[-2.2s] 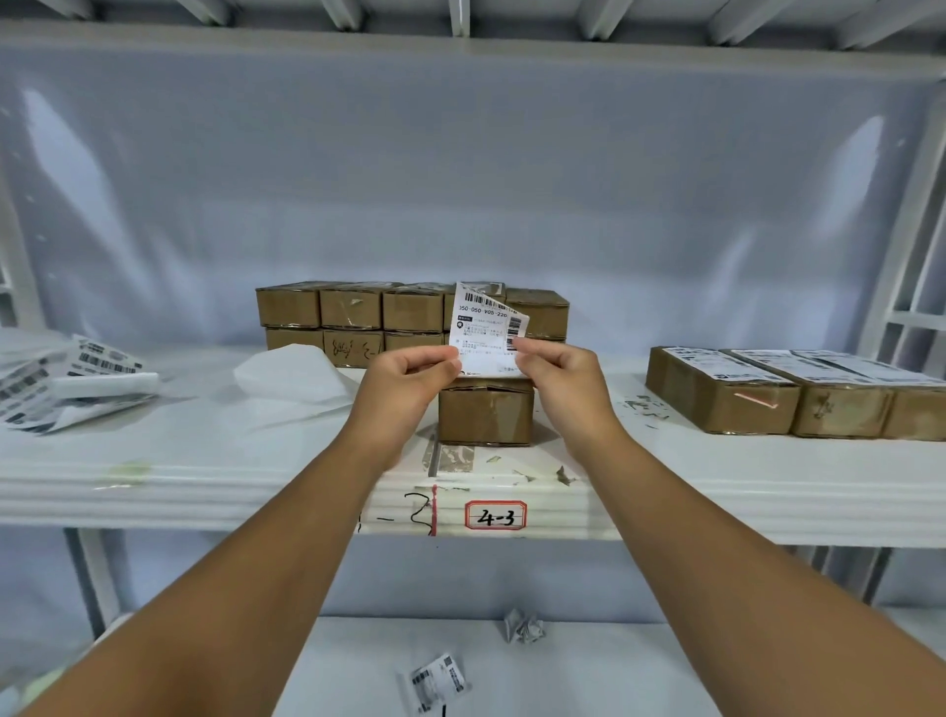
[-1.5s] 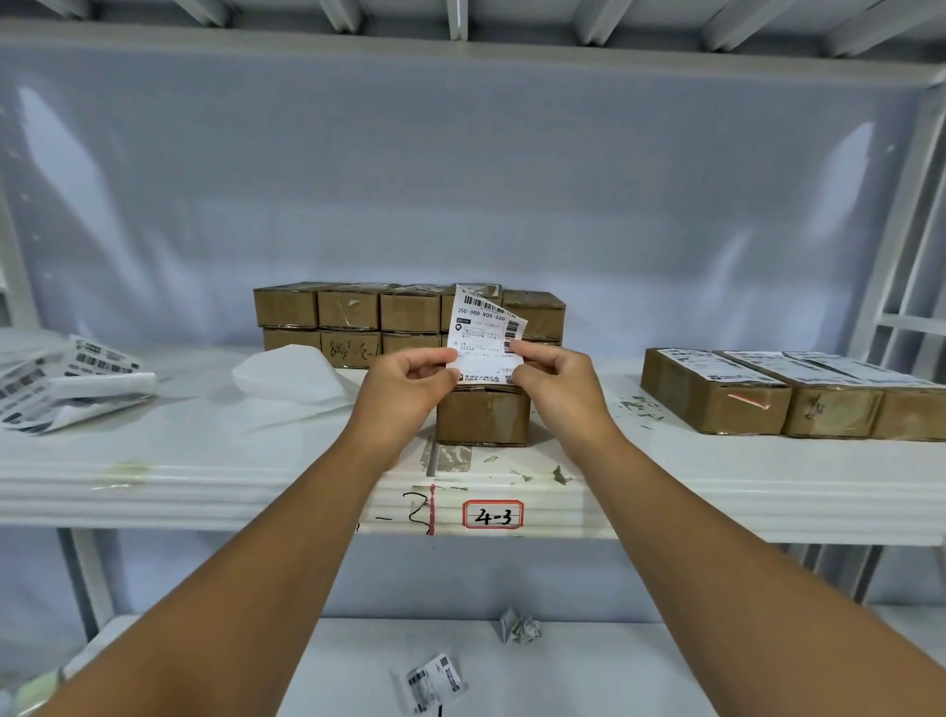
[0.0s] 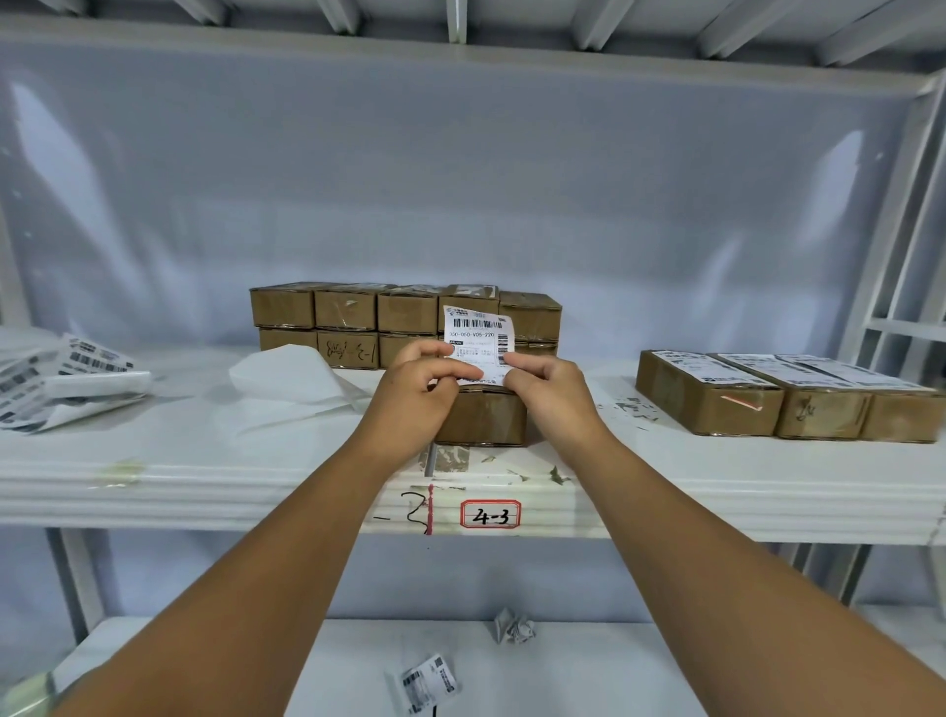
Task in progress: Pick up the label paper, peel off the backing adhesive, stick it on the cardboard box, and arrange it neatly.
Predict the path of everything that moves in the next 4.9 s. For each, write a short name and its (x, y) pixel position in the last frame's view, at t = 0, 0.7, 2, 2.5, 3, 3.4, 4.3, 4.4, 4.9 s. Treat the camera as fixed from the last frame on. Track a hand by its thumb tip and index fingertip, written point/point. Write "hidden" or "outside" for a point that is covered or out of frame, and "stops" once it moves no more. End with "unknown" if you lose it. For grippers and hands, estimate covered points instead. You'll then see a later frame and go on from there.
white shipping label: (479, 346) (482, 345) (491, 349) (490, 350) (486, 361) (487, 366) (472, 372) stops
left hand: (448, 370)/(485, 371) (484, 394)/(500, 364) (479, 403)/(496, 362) (486, 400)/(496, 361) (486, 395)/(501, 363) (487, 370)/(497, 367) (471, 362)/(476, 349) (467, 358)/(475, 347) (463, 351)/(454, 329)
right hand: (497, 371)/(493, 354) (506, 369)/(505, 350) (506, 367)/(513, 361) (503, 371)/(508, 364) (511, 369)/(497, 362) (499, 361)/(492, 349) (478, 386)/(473, 358) (484, 390)/(473, 361) (475, 373)/(506, 350)

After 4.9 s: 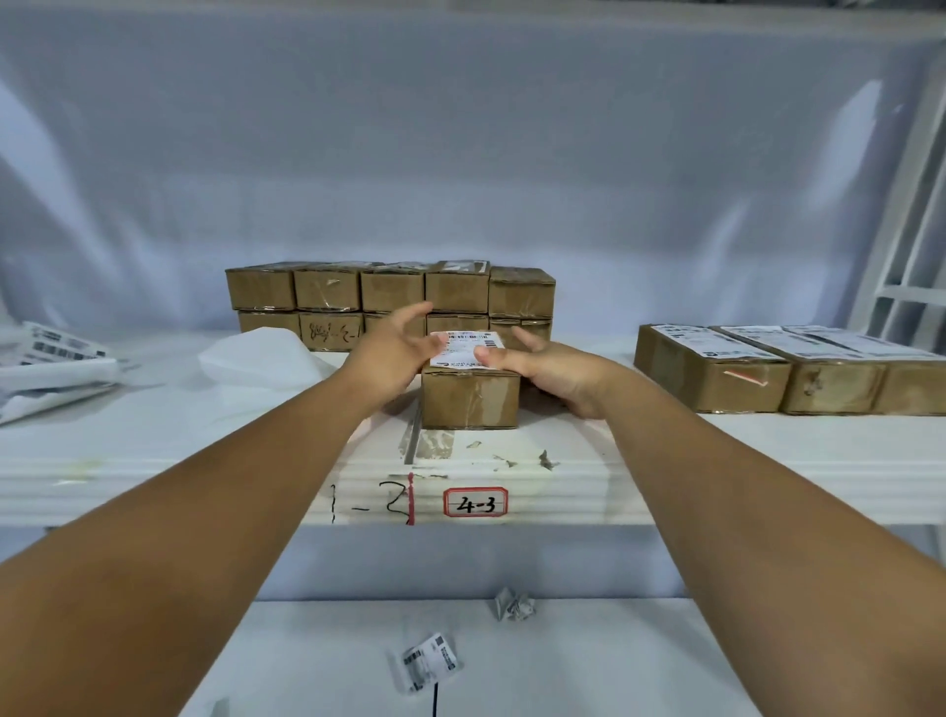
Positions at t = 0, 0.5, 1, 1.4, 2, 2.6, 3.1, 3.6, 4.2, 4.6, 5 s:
white shipping label: (467, 349) (492, 330) (611, 321) (618, 337) (649, 333) (664, 338) stops
small cardboard box: (470, 384) (514, 373) (633, 359) (634, 371) (649, 368) (669, 367) stops
small cardboard box: (522, 293) (522, 293) (522, 293) (522, 293) (522, 293) (522, 293) (516, 292) (524, 287) (537, 279) (510, 329) (509, 376)
left hand: (448, 331)/(440, 307) (495, 364)/(487, 330) (618, 356)/(620, 329) (620, 381)/(605, 335) (679, 424)/(640, 327) (485, 361)/(488, 321) (442, 360)/(446, 317) (436, 369)/(442, 361) (437, 322)/(436, 284) (447, 347)/(479, 313) (467, 394)/(480, 353)
right hand: (459, 354)/(496, 329) (514, 364)/(533, 319) (655, 373)/(653, 333) (668, 377)/(665, 337) (660, 385)/(671, 334) (555, 348)/(548, 325) (523, 323)/(518, 264) (498, 310)/(521, 280) (486, 300)/(525, 262) (464, 338)/(512, 295) (491, 408)/(513, 362)

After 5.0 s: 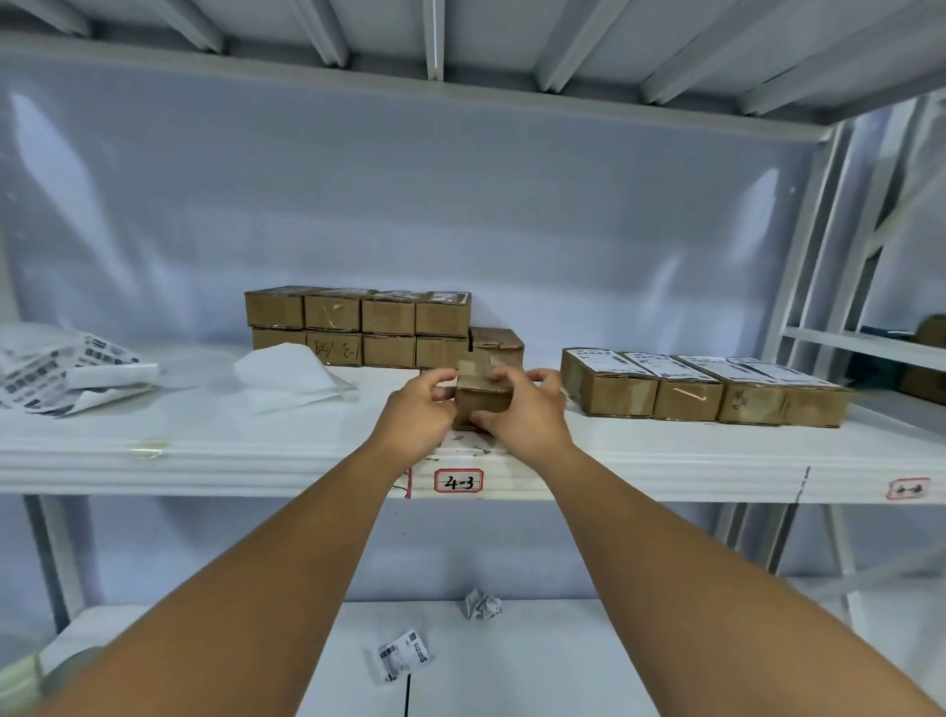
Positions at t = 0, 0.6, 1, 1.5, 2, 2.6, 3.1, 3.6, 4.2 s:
white shipping label: (112, 375) (112, 375) (112, 375) (112, 375) (128, 362) (187, 337) (200, 303) (168, 275) (310, 279)
left hand: (452, 398)/(463, 368) (374, 402)/(370, 374) (149, 401)/(159, 363) (126, 389)/(96, 398) (128, 397)/(108, 399) (167, 398)/(120, 393) (162, 393)/(116, 372) (131, 325)/(157, 347) (291, 320)/(277, 302)
right hand: (470, 410)/(488, 376) (392, 399)/(361, 362) (281, 401)/(259, 386) (148, 372)/(129, 344) (171, 367)/(149, 368) (236, 328)/(230, 327) (207, 319)/(208, 316) (200, 320)/(186, 312) (347, 325)/(332, 316)

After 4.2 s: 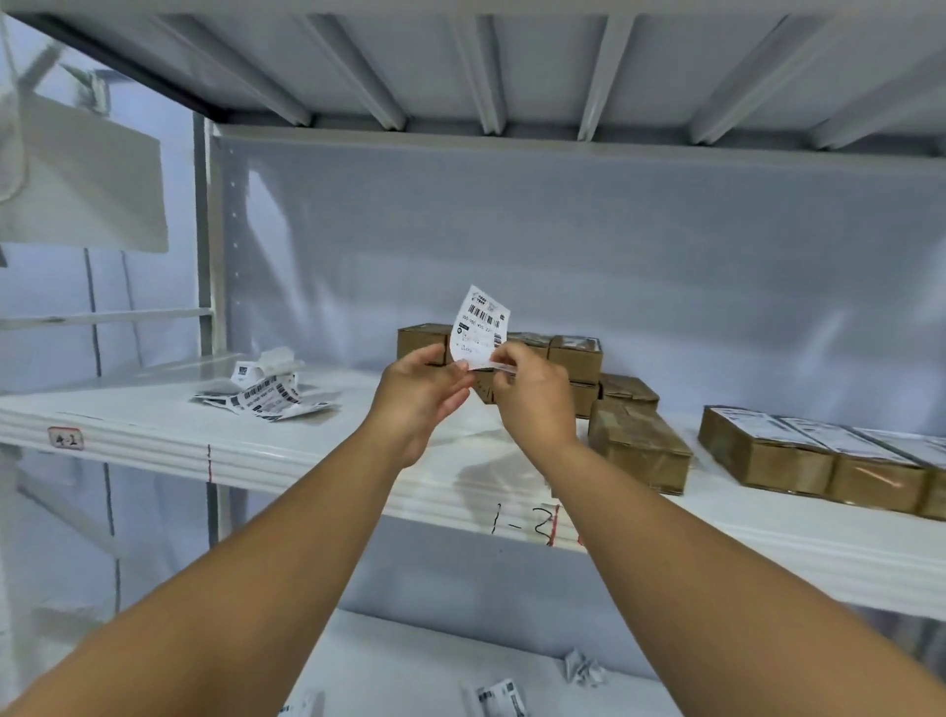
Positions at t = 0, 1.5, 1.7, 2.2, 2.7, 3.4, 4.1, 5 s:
white shipping label: (480, 328) (590, 340) (634, 341) (549, 346) (545, 350) (574, 351) (649, 386) (657, 401)
white label backing sheet: hidden (452, 381) (422, 381) (417, 407) stops
left hand: (463, 364)/(447, 346) (406, 392)/(414, 386) (404, 406)/(413, 395) (423, 412)/(375, 372) (524, 365)/(537, 370) (538, 385)/(549, 351) (614, 409)/(624, 386) (627, 420)/(636, 395)
right hand: (507, 371)/(493, 361) (638, 340)/(624, 346) (654, 328)/(638, 332) (559, 349)/(548, 360) (541, 382)/(534, 360) (589, 379)/(585, 376) (664, 414)/(658, 404) (677, 428)/(663, 421)

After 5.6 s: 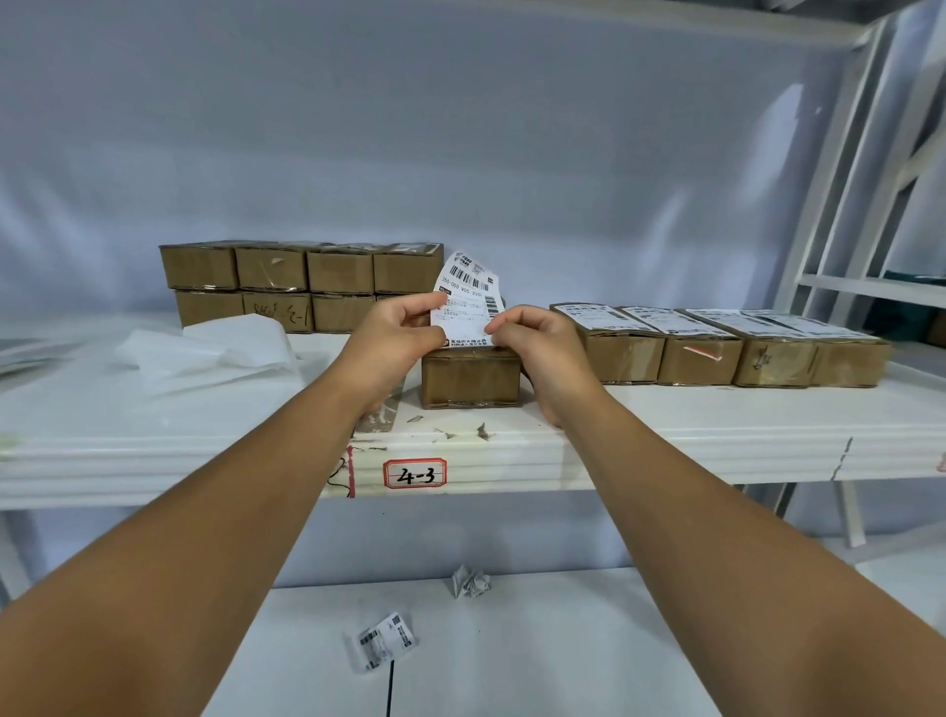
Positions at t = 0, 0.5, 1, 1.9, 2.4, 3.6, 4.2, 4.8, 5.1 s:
white shipping label: (467, 302) (468, 303) (467, 301) (468, 306) (465, 315) (468, 331) (469, 335) (453, 335) (454, 334)
left hand: (442, 340)/(445, 299) (456, 339)/(447, 296) (453, 336)/(446, 292) (457, 337)/(464, 297) (460, 333)/(474, 316) (459, 340)/(481, 327) (459, 334)/(469, 322) (453, 335)/(451, 306) (472, 350)/(479, 321)
right hand: (486, 336)/(481, 334) (479, 336)/(486, 334) (478, 339)/(483, 338) (474, 339)/(476, 345) (481, 336)/(480, 343) (491, 342)/(474, 331) (479, 337)/(466, 328) (449, 355)/(438, 320) (456, 357)/(439, 319)

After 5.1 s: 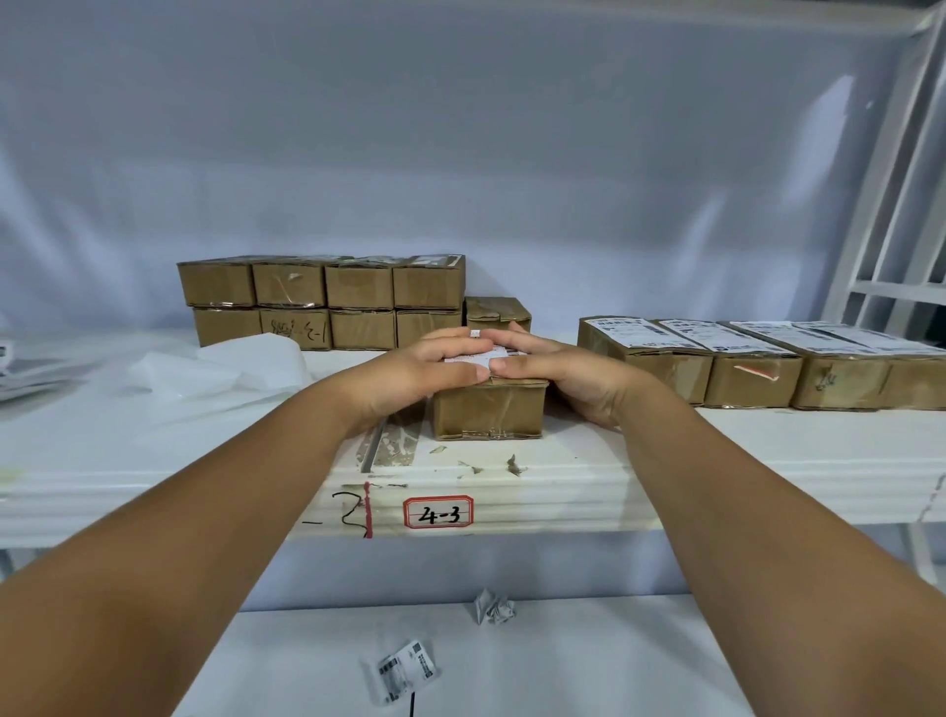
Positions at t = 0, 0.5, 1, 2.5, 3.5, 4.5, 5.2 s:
small cardboard box: (488, 401) (488, 401) (488, 401) (590, 368) (606, 356) (630, 357) (630, 357)
white shipping label: (479, 353) (486, 356) (485, 353) (579, 334) (610, 328) (627, 333) (627, 333)
small cardboard box: (497, 313) (497, 313) (497, 313) (497, 313) (497, 313) (492, 320) (504, 338)
left hand: (499, 372)/(505, 339) (484, 360)/(511, 348) (445, 378)/(481, 322) (566, 365)/(568, 333) (576, 366)/(585, 331) (491, 350)/(485, 302) (474, 323)/(478, 332)
right hand: (482, 381)/(462, 336) (479, 381)/(452, 338) (510, 376)/(476, 322) (635, 375)/(613, 341) (628, 375)/(615, 339) (487, 347)/(495, 307) (496, 321)/(519, 323)

